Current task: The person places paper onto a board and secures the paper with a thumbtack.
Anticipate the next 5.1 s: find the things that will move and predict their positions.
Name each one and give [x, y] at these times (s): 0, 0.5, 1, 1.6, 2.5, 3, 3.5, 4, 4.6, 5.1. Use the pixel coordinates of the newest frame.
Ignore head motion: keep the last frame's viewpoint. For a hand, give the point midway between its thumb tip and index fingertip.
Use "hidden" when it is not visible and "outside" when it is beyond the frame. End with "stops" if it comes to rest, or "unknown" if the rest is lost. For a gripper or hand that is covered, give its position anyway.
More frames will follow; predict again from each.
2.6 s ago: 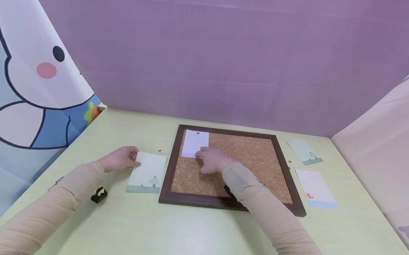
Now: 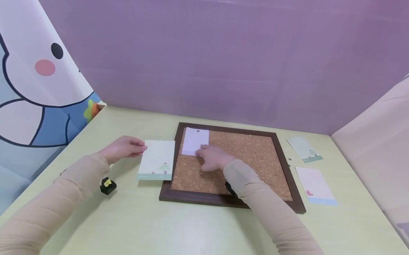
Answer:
pale green illustrated note paper: [157, 159] [169, 161] [179, 166] [186, 169] [193, 172] stops
left hand: [145, 148] [157, 150] [167, 153] [175, 156] [182, 159] stops

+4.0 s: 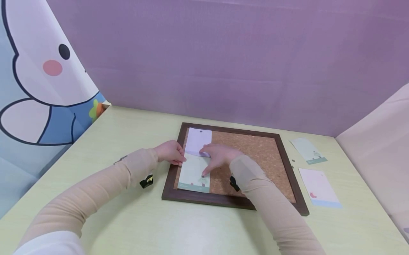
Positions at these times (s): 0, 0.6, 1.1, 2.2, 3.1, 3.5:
left hand: [183, 160] [183, 161] [183, 161] [183, 159] [184, 148] unknown

